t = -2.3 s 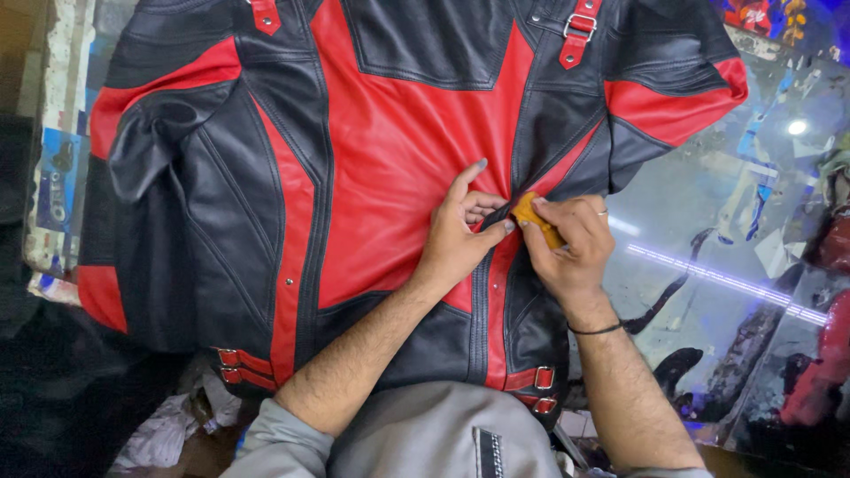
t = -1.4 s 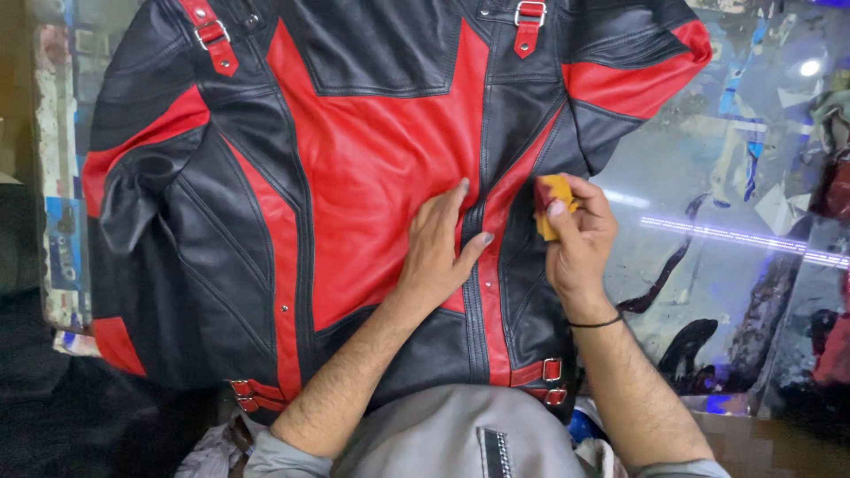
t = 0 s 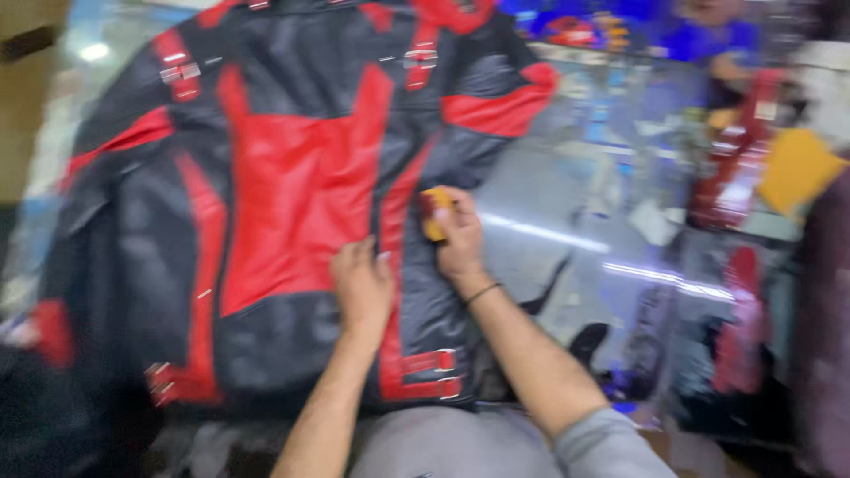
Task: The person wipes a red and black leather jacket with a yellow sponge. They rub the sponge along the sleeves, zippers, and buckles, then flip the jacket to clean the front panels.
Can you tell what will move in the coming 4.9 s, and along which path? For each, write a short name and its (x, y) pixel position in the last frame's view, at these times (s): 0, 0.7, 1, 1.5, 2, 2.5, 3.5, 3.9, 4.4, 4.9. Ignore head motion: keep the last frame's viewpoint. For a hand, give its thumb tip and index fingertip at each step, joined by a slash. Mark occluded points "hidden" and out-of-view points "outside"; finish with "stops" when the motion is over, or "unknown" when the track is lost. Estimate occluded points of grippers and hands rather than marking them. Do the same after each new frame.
yellow sponge with red stain: (434, 212) (433, 218) (434, 221) (426, 228) (413, 220) (383, 210) (391, 213) (377, 238) (549, 305) (732, 370)
red and black leather jacket: (303, 186) (328, 168) (293, 201) (275, 191) (266, 186) (267, 185) (270, 184) (267, 188) (315, 184) (315, 184)
left hand: (380, 261)/(369, 242) (389, 268)/(368, 241) (367, 274)/(352, 253) (376, 261)/(365, 254) (367, 256)/(347, 232) (369, 261)/(335, 226) (368, 266)/(334, 231) (365, 266)/(332, 232) (378, 276)/(360, 243) (356, 270)/(338, 244)
right hand: (439, 212)/(440, 194) (435, 219)/(434, 199) (441, 216)/(433, 198) (437, 222)/(428, 203) (406, 232)/(410, 203) (388, 218)/(380, 206) (392, 222)/(386, 208) (376, 245)/(374, 226) (538, 308)/(541, 283) (722, 365)/(741, 354)

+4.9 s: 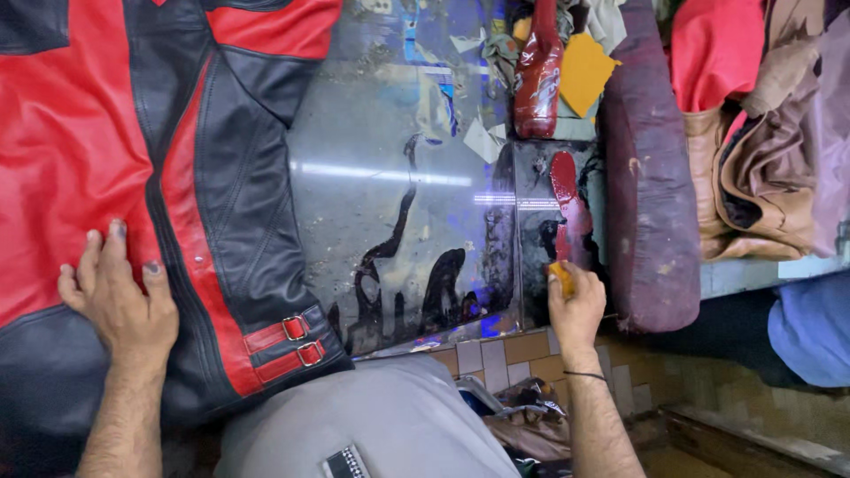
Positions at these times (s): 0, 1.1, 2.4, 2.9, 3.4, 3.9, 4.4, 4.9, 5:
yellow sponge with red stain: (560, 278) (570, 272) (264, 238) (257, 236) (258, 233) (261, 230) (224, 210) (178, 238) (182, 248)
red and black leather jacket: (33, 139) (33, 139) outside outside outside outside outside outside outside
left hand: (157, 260)/(121, 231) (166, 268)/(132, 235) (208, 269)/(185, 264) (188, 269)/(182, 264) (189, 272)/(178, 254) (217, 276)/(170, 245) (225, 278)/(171, 238) (221, 279)/(147, 234) (221, 280)/(146, 234)
right hand: (554, 275)/(565, 263) (570, 277)/(574, 268) (272, 240)/(270, 214) (270, 234)/(257, 212) (267, 231)/(255, 210) (271, 232)/(258, 208) (229, 224)/(219, 201) (204, 234)/(176, 225) (207, 246)/(176, 238)

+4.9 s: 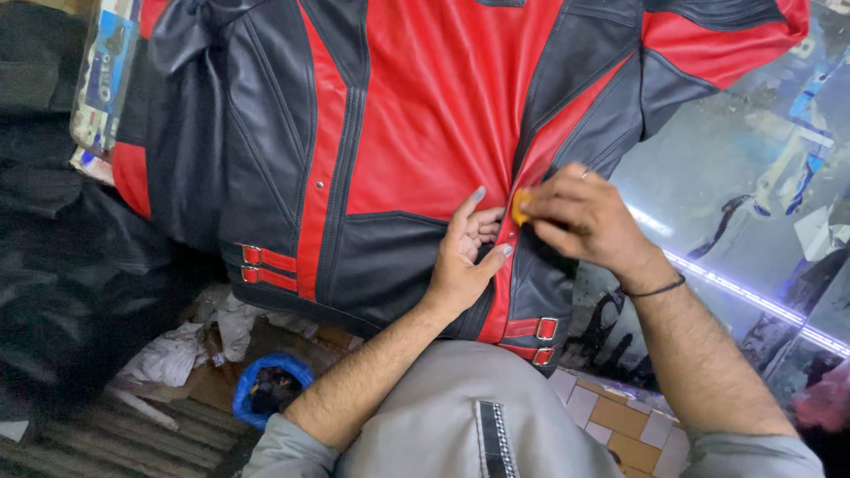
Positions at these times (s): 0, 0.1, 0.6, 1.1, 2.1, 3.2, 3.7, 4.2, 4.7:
yellow sponge with red stain: (521, 207) (521, 218) (530, 190) (514, 237) (598, 237) (607, 265) (594, 270) (599, 276) (601, 280)
red and black leather jacket: (445, 69) (444, 71) (446, 70) (450, 66) (459, 71) (489, 65) (488, 63) (505, 68) (507, 66)
left hand: (508, 249)/(481, 187) (508, 251)/(479, 187) (504, 253)/(477, 187) (499, 258)/(475, 183) (497, 270)/(483, 206) (521, 284)/(498, 272) (519, 284)/(509, 281) (534, 289)/(515, 272) (531, 285)/(522, 276)
right hand: (538, 213)/(530, 198) (536, 224)/(527, 209) (534, 212)/(529, 194) (529, 251)/(517, 231) (588, 255)/(602, 234) (626, 267)/(624, 245) (615, 270)/(610, 250) (617, 276)/(613, 254) (621, 281)/(618, 257)

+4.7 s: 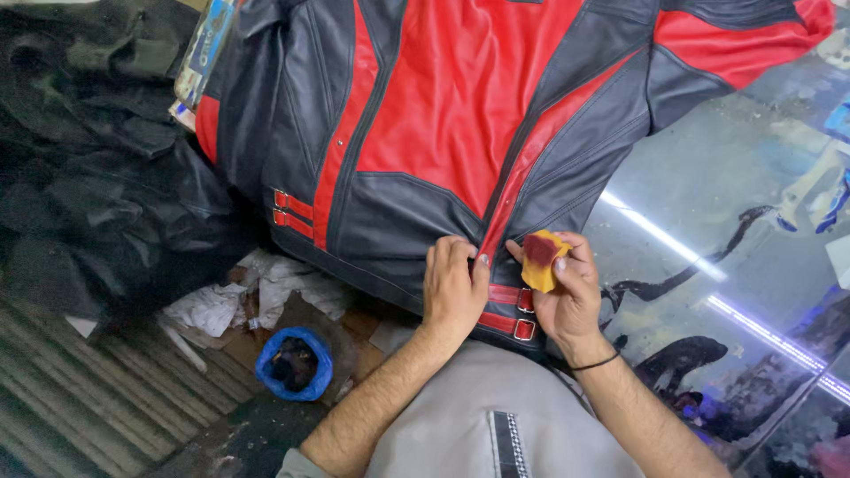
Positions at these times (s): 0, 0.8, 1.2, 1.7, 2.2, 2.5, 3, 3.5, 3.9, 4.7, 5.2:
yellow sponge with red stain: (542, 259) (519, 249) (485, 248) (501, 205) (483, 251) (485, 263) (536, 258) (492, 243) (496, 223) (492, 283) (537, 272)
left hand: (480, 261)/(472, 252) (480, 272)/(455, 224) (478, 275)/(451, 219) (475, 276)/(448, 217) (473, 279)/(448, 214) (472, 280)/(449, 216) (487, 283)/(458, 230) (485, 288)/(453, 234) (483, 287)/(452, 234) (468, 295)/(455, 233) (493, 294)/(471, 273)
right hand: (559, 261)/(559, 238) (515, 263)/(525, 239) (497, 264)/(489, 245) (502, 229)/(497, 211) (496, 262)/(484, 242) (501, 274)/(495, 256) (534, 272)/(539, 249) (500, 263)/(493, 245) (503, 248)/(496, 229) (507, 294)/(501, 279) (553, 274)/(552, 256)

